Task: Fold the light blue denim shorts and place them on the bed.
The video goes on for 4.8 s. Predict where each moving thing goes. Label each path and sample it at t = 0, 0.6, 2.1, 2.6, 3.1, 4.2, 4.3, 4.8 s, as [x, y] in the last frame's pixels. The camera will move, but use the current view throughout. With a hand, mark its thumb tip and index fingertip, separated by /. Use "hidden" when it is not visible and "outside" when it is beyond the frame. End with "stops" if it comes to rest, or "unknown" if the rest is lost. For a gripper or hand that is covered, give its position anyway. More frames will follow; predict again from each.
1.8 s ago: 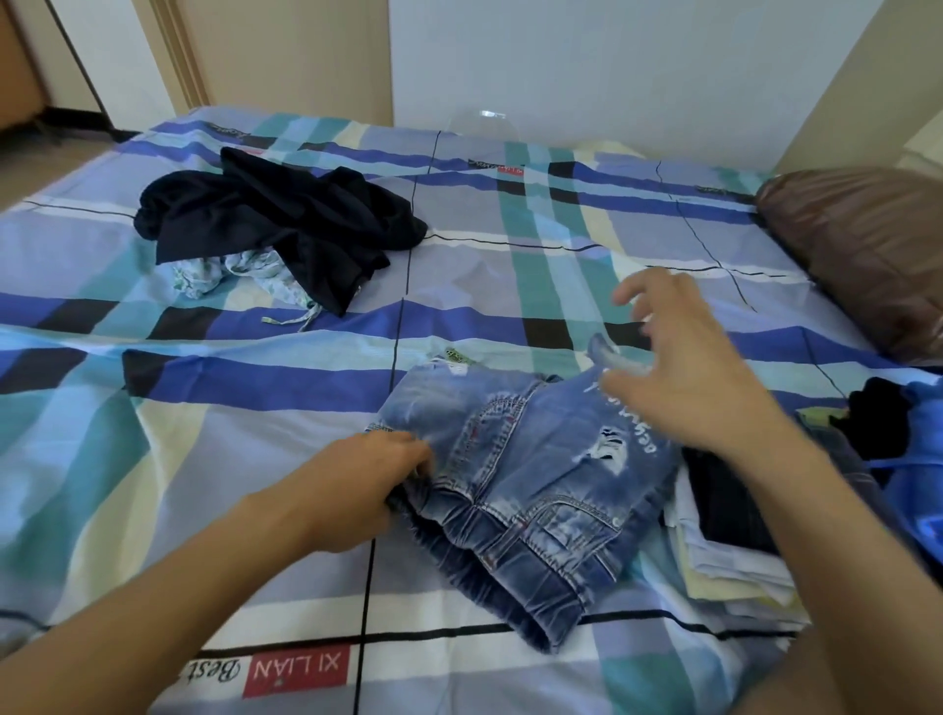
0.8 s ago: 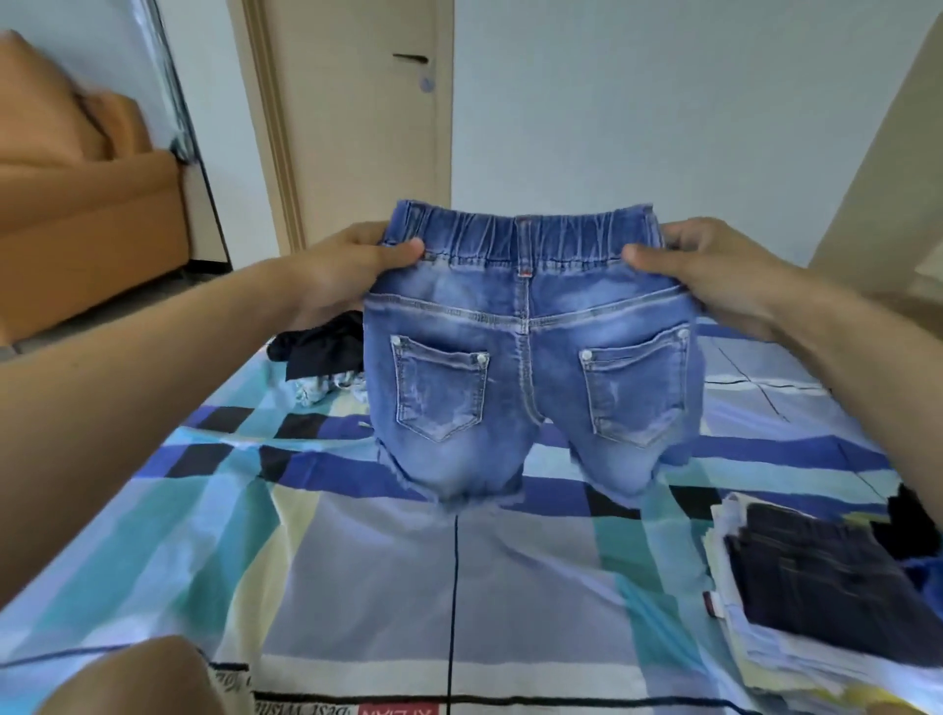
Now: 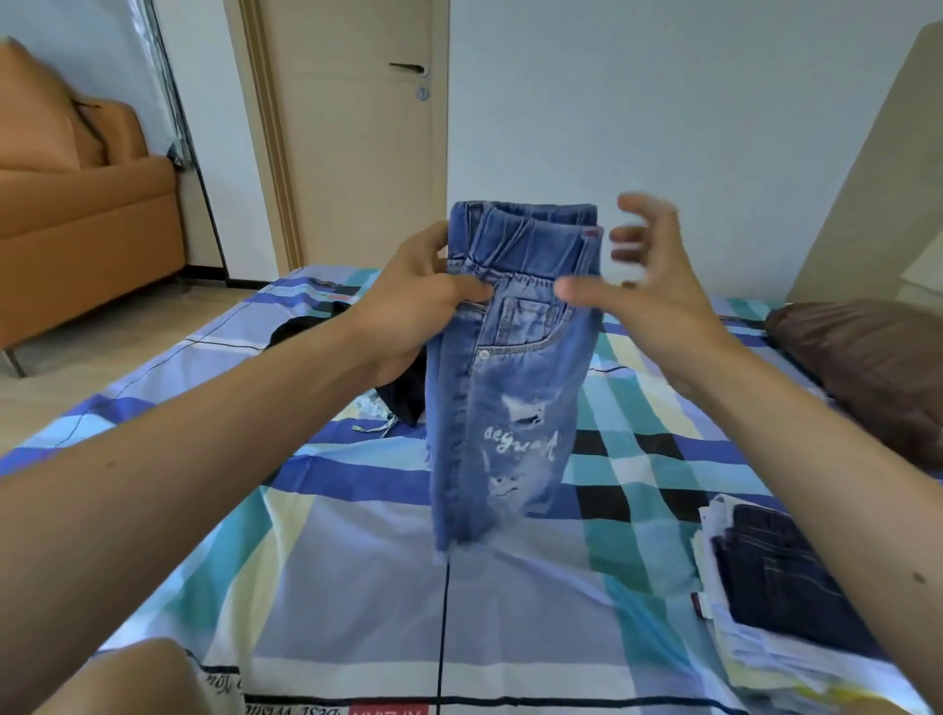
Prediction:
light blue denim shorts: [511, 361] [532, 374] [517, 521] [518, 529] [704, 475] [796, 563] [802, 557] [736, 509]
left hand: [482, 299]/[490, 248] [500, 382]/[505, 362] [518, 542]/[511, 489] [479, 509]/[436, 494] [656, 498]/[661, 451] [834, 575]/[790, 501] [800, 531]/[774, 473] [568, 457]/[560, 431]
right hand: [554, 292]/[596, 221] [554, 391]/[551, 345] [522, 521]/[522, 479] [535, 520]/[584, 469] [771, 481]/[758, 415] [836, 545]/[813, 507] [833, 514]/[819, 471] [602, 436]/[613, 388]

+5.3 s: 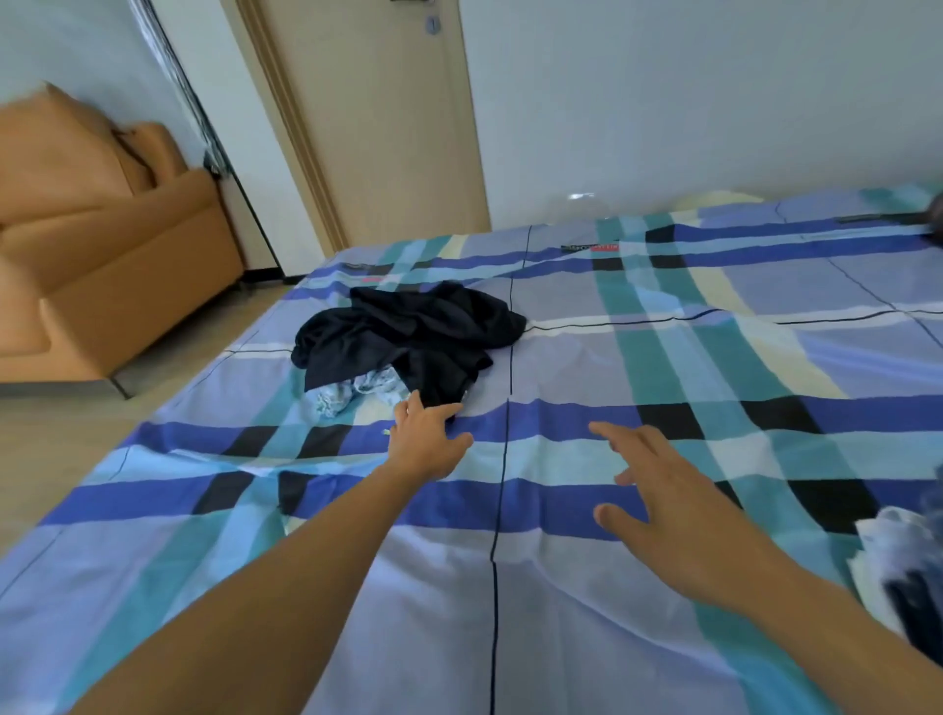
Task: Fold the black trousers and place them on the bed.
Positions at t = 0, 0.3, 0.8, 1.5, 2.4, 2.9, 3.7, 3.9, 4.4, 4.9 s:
black trousers: [408, 336] [407, 339] [469, 366] [473, 450] [467, 487] [532, 476] [660, 546] [640, 546] [623, 563] [604, 523]
light blue floral garment: [357, 389] [357, 389] [357, 389] [357, 389] [357, 389] [357, 389] [453, 451] [362, 410] [346, 381] [346, 381]
left hand: [469, 433]/[457, 401] [474, 410]/[455, 397] [653, 562]/[670, 514] [552, 676]/[584, 696] [400, 451]/[382, 472] [625, 641]/[601, 649] [446, 481]/[445, 435] [374, 373]/[356, 344] [665, 519]/[639, 439] [562, 441]/[572, 437]
right hand: [595, 500]/[592, 417] [601, 497]/[603, 412] [622, 458]/[606, 451] [624, 444]/[589, 486] [603, 518]/[609, 508] [661, 461]/[635, 418] [780, 477]/[752, 479] [720, 469]/[709, 490] [691, 411]/[654, 437] [691, 460]/[747, 389]

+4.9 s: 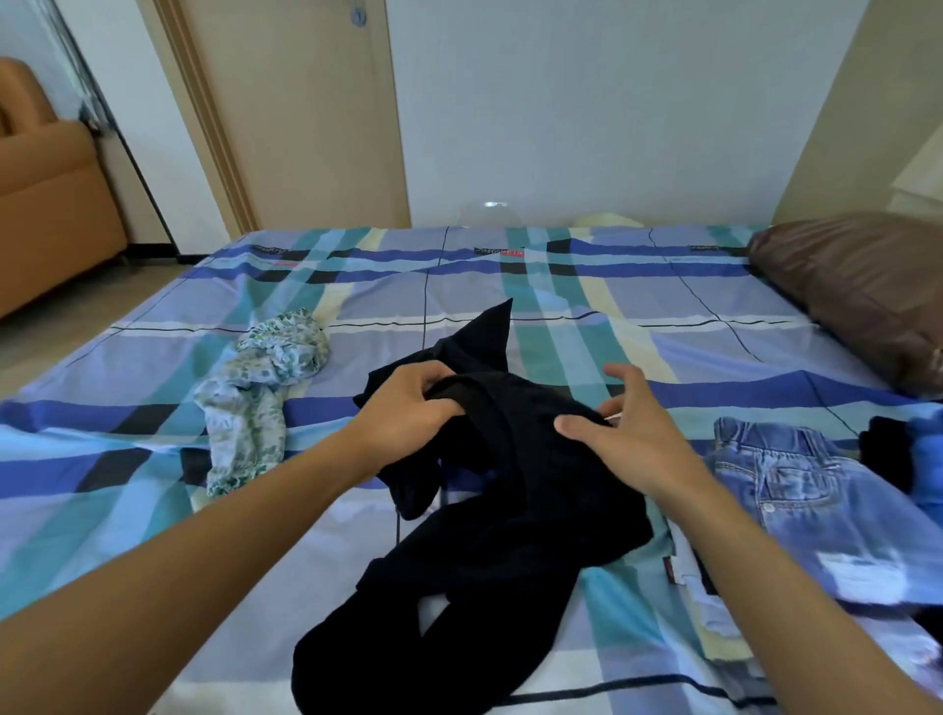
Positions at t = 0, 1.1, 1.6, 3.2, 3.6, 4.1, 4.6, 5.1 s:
black trousers: [501, 494] outside outside outside [325, 521] [430, 514] [365, 552] [371, 545]
left hand: [459, 403]/[467, 400] outside unknown
right hand: [553, 414]/[598, 364] outside unknown

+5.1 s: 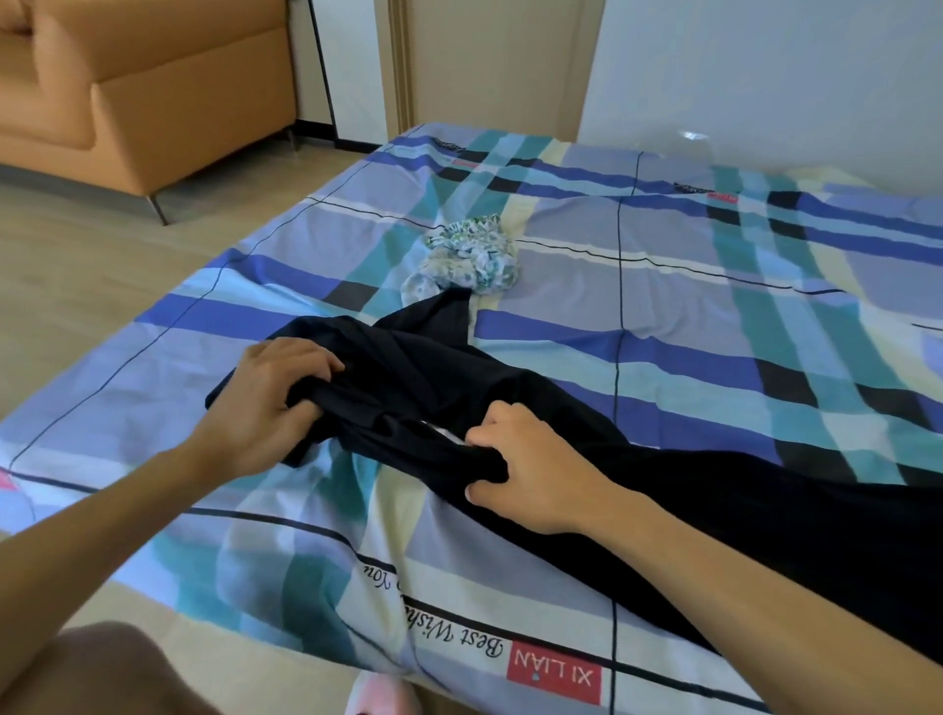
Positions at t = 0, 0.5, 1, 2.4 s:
black trousers: [619, 494] [586, 539] [566, 475] [544, 537]
left hand: [311, 405]/[324, 398] [380, 373]/[357, 351] [354, 312]/[352, 320] [347, 387]/[311, 352]
right hand: [469, 488]/[485, 483] [506, 494]/[528, 484] [291, 513]/[339, 412] [506, 421]/[526, 382]

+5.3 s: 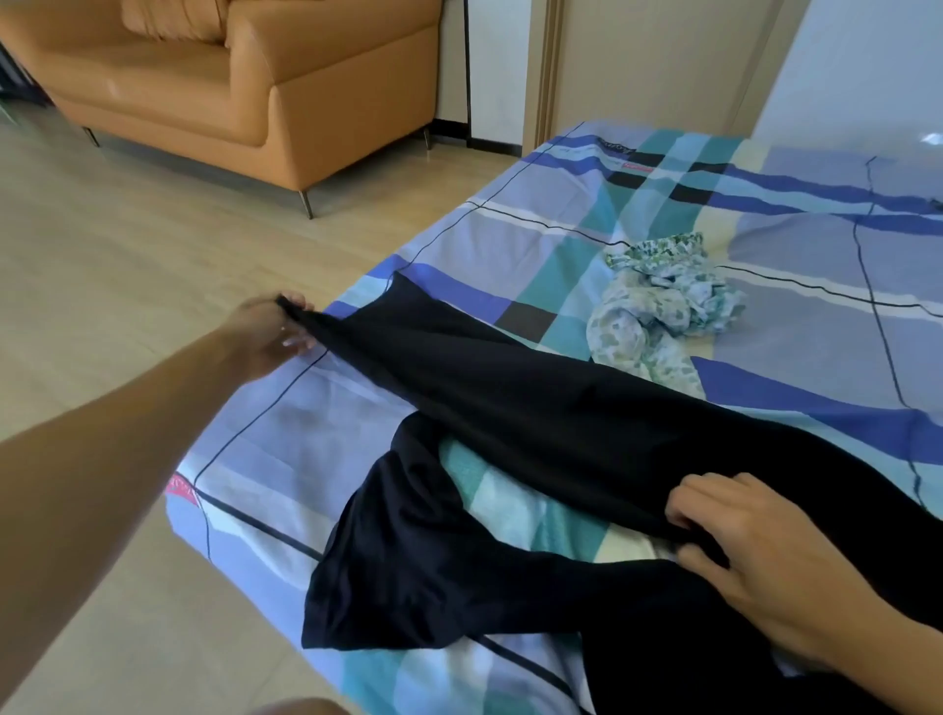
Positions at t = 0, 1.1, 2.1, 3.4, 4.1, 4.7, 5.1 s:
black trousers: [619, 472] outside outside outside [711, 579] outside [906, 633]
left hand: [294, 331]/[298, 303] [601, 584]/[592, 550] [918, 529]/[907, 529] [586, 452]/[634, 450] [390, 403]/[406, 384] [471, 455]/[528, 458] [378, 297]/[393, 279]
right hand: [679, 552]/[677, 543] outside outside outside outside/[799, 656] outside outside

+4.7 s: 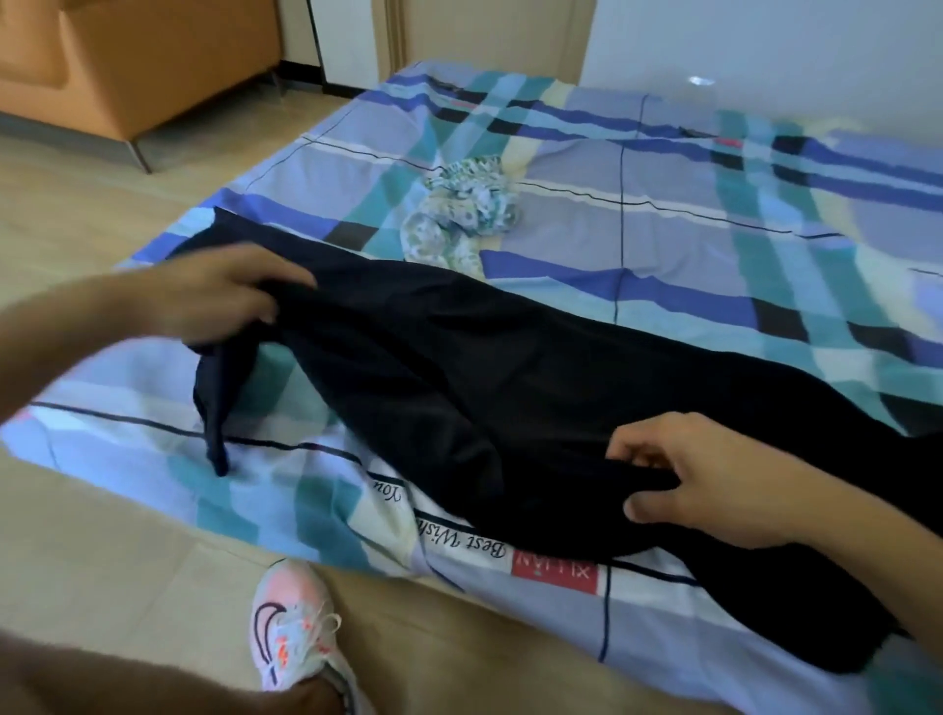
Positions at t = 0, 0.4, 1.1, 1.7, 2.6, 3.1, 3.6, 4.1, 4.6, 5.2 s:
black trousers: [553, 420] [574, 385] [668, 431] [687, 412] [731, 449] [664, 423] [617, 417] [636, 433] [494, 389] [429, 370]
left hand: [271, 316]/[316, 312] [184, 207]/[200, 193] [544, 323]/[525, 330] [594, 430]/[590, 410] [561, 380]/[575, 351] unknown
right hand: [619, 510]/[617, 494] [658, 304]/[661, 309] [822, 487]/[831, 488] [822, 516]/[816, 475] outside/[926, 372] [937, 421]/[855, 409] [840, 405]/[832, 425] [796, 416]/[816, 389] [482, 355]/[477, 309] [385, 306]/[398, 288]

